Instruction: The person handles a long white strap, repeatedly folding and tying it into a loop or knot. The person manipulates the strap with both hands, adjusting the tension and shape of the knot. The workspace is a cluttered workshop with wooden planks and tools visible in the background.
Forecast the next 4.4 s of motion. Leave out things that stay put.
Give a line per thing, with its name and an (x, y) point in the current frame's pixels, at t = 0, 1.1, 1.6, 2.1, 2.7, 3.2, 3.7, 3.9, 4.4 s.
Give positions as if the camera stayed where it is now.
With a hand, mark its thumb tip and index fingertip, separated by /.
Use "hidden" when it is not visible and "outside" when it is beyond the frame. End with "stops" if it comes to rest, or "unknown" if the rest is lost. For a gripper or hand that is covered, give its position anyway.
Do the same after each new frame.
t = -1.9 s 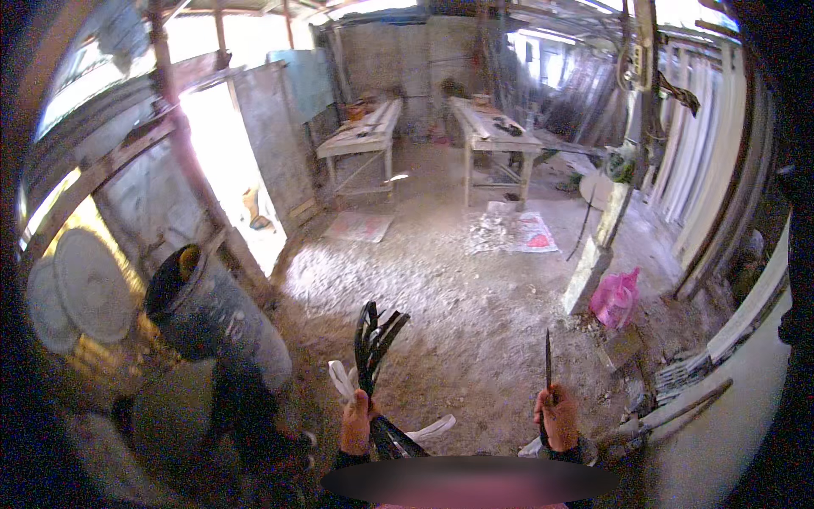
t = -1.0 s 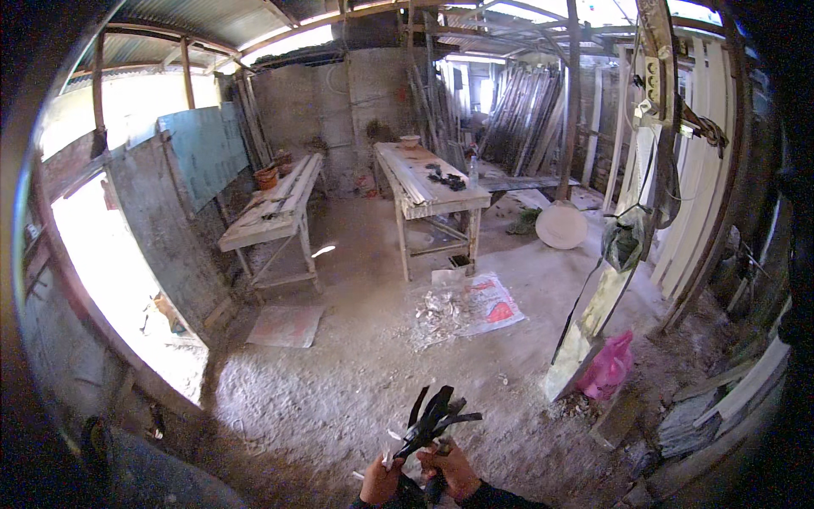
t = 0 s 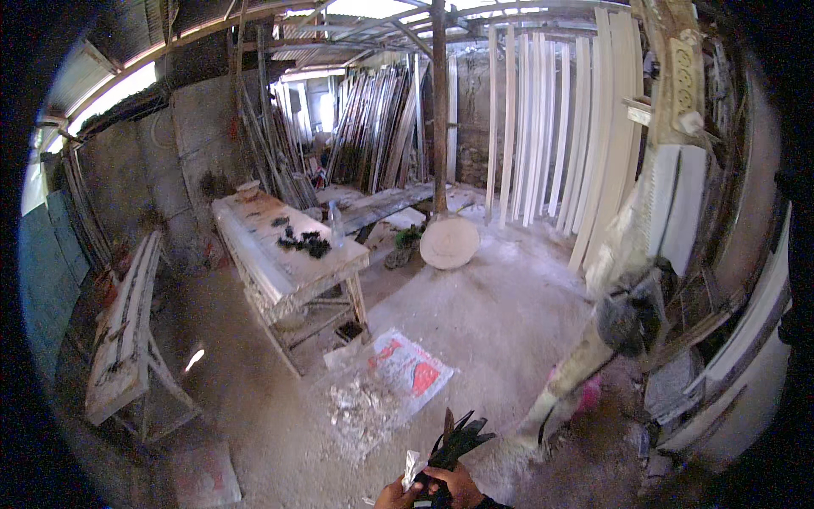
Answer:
long white plastic strap: (411, 471) (451, 243) (432, 224) (394, 217) (342, 203) (301, 210) (310, 206) (306, 199) (295, 193)
bundle of black straps: (448, 456) (463, 235) (439, 206) (399, 201) (345, 192) (299, 195) (284, 223) (289, 237) (290, 232)
knife with a dark handle: (445, 452) hidden (436, 204) (403, 204) (339, 192) (309, 196) (289, 226) (291, 237) (284, 229)
left hand: (423, 481)/(426, 479) (449, 245)/(452, 247) (437, 226)/(432, 229) (402, 216)/(398, 220) (351, 200)/(347, 203) (307, 207)/(306, 212) (303, 204)/(301, 209) (301, 195)/(296, 203) (298, 185)/(291, 190)
right hand: (433, 466)/(428, 473) (456, 239)/(456, 241) (435, 210)/(434, 211) (398, 204)/(398, 206) (349, 198)/(350, 198) (303, 200)/(302, 200) (286, 229)/(281, 232) (286, 242)/(280, 244) (294, 231)/(280, 227)

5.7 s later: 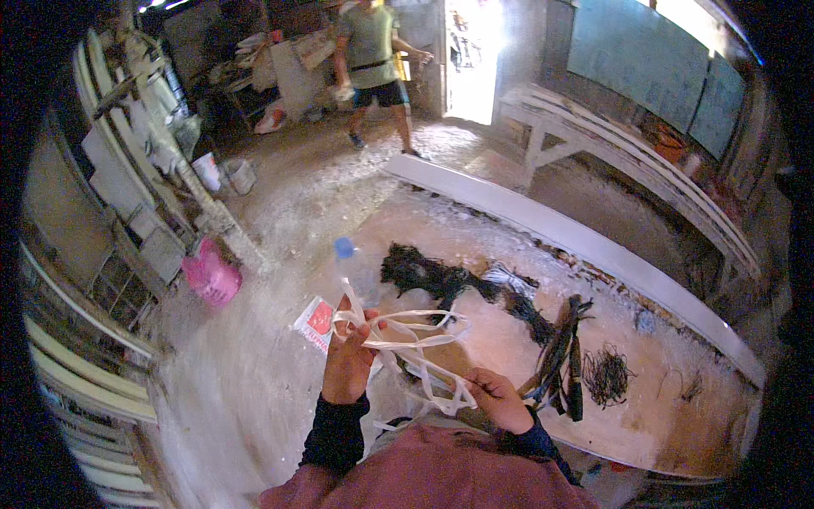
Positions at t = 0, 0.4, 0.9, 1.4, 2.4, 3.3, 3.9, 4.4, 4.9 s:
long white plastic strap: (410, 346) (309, 404) (250, 434) (249, 447) (244, 436) (237, 459) (356, 396) (202, 460) (234, 427)
left hand: (364, 326)/(354, 297) (234, 393)/(240, 382) (181, 450)/(185, 450) (182, 473)/(181, 469) (185, 450)/(182, 446) (155, 461)/(152, 457) (135, 472)/(138, 468) (233, 449)/(210, 408) (208, 440)/(208, 427)
right hand: (464, 388)/(461, 391) (391, 389)/(385, 394) (349, 379)/(343, 383) (352, 388)/(345, 393) (408, 368)/(392, 365) (469, 366)/(465, 354) (603, 261)/(579, 265) (223, 504)/(220, 439) (279, 448)/(273, 413)

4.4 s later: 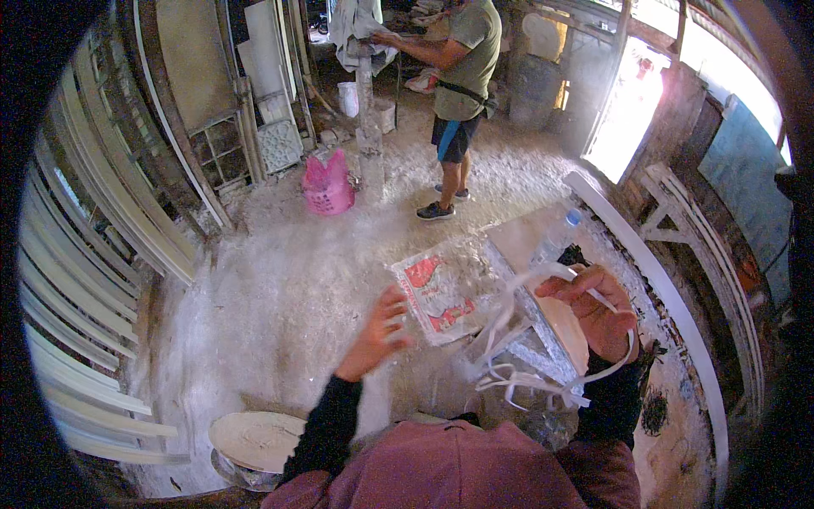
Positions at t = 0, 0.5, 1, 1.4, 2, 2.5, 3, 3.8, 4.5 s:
long white plastic strap: (515, 312) (497, 302) (423, 332) (404, 308) (448, 278) (454, 290) (432, 261) (443, 299) (448, 314)
left hand: (414, 336)/(398, 286) (358, 319)/(362, 306) (215, 286)/(216, 290) (185, 280)/(187, 278) (237, 290)/(233, 275) (431, 297)/(434, 290) (374, 277)/(379, 283) (398, 322)/(402, 316) (407, 334)/(409, 335)
right hand: (633, 320)/(563, 291) (653, 289)/(618, 280) (588, 347)/(569, 323) (595, 315)/(598, 314) (586, 295)/(582, 282) (493, 286)/(486, 304) (591, 233)/(587, 253) (592, 230)/(578, 238) (591, 250)/(577, 254)

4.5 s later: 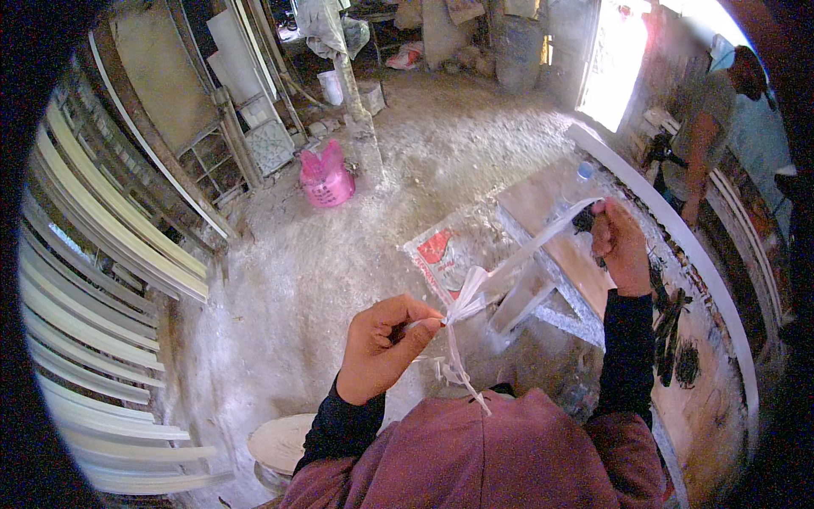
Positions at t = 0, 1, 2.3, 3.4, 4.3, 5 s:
long white plastic strap: (473, 293) (461, 316) (466, 353) (465, 365) (464, 345) (480, 331)
left hand: (434, 323)/(436, 323) (444, 336)/(446, 338) (457, 348)/(462, 326) (448, 352)/(448, 350) (448, 358)/(446, 353) (468, 349)/(465, 341)
right hand: (611, 204)/(597, 210) (471, 338)/(473, 327) (471, 344)/(474, 330) (477, 379)/(472, 373) (469, 373)/(470, 355) (483, 358)/(491, 346)

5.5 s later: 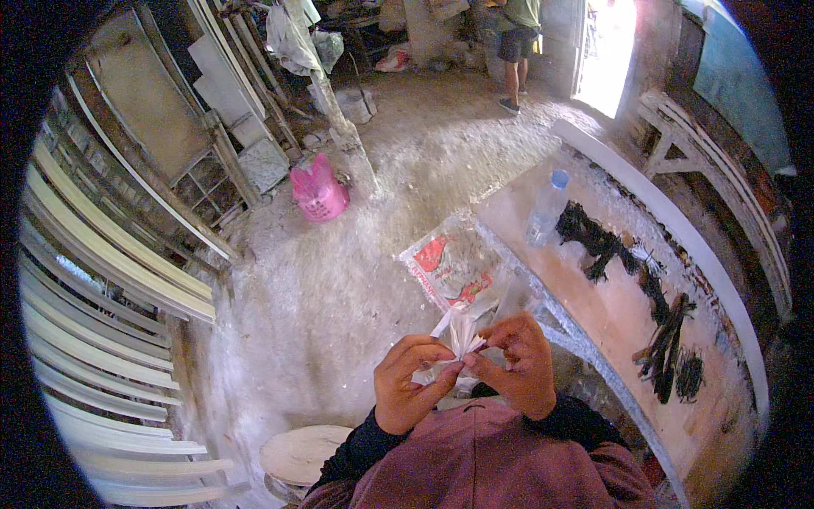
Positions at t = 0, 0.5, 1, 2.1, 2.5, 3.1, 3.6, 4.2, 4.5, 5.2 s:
long white plastic strap: (462, 340) (522, 317) (532, 306) (548, 322) (553, 333) (572, 327) (573, 315) (582, 316) (581, 327) (576, 329)
left hand: (456, 369)/(448, 355) (507, 334)/(508, 318) (520, 316)/(522, 311) (535, 331)/(536, 315) (543, 344)/(545, 331) (549, 338)/(555, 327) (569, 328)/(572, 307) (572, 324)/(577, 311) (572, 335)/(576, 323) (566, 345)/(570, 332)
right hand: (471, 361)/(485, 347) (544, 309)/(538, 299) (536, 310)/(542, 275) (543, 325)/(551, 310) (558, 339)/(557, 331) (625, 270)/(624, 262) (584, 312)/(586, 298) (590, 316)/(597, 297) (588, 324)/(598, 302) (589, 325)/(591, 304)

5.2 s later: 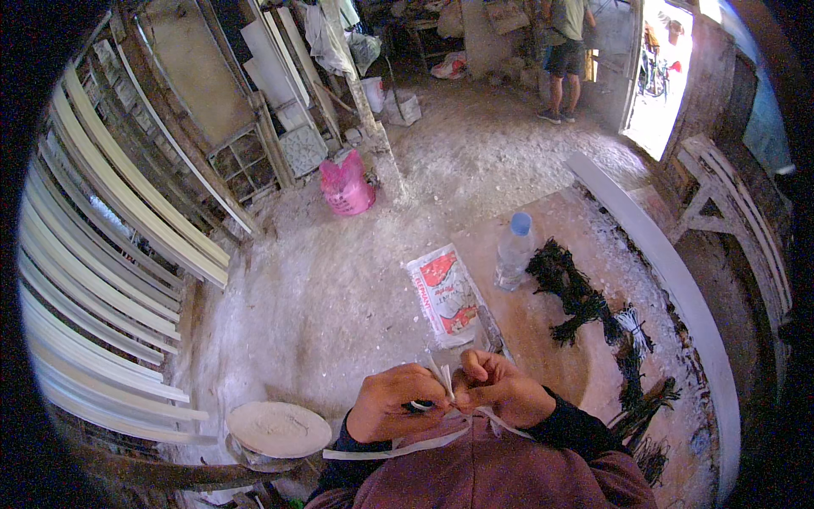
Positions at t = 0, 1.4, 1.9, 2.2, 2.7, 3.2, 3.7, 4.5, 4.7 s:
left hand: (441, 410)/(443, 399) (452, 410)/(455, 399) (450, 413)/(455, 402) (448, 421)/(459, 407) (451, 422)/(456, 404) (432, 426)/(444, 409) (431, 431)/(446, 414) (435, 417)/(445, 405) (433, 418)/(442, 409)
right hand: (463, 401)/(481, 379) (466, 404)/(470, 399) (467, 405)/(471, 402) (465, 412)/(470, 409) (462, 408)/(467, 409) (461, 420)/(460, 409) (457, 423)/(458, 409) (457, 418)/(453, 403) (453, 420)/(451, 402)

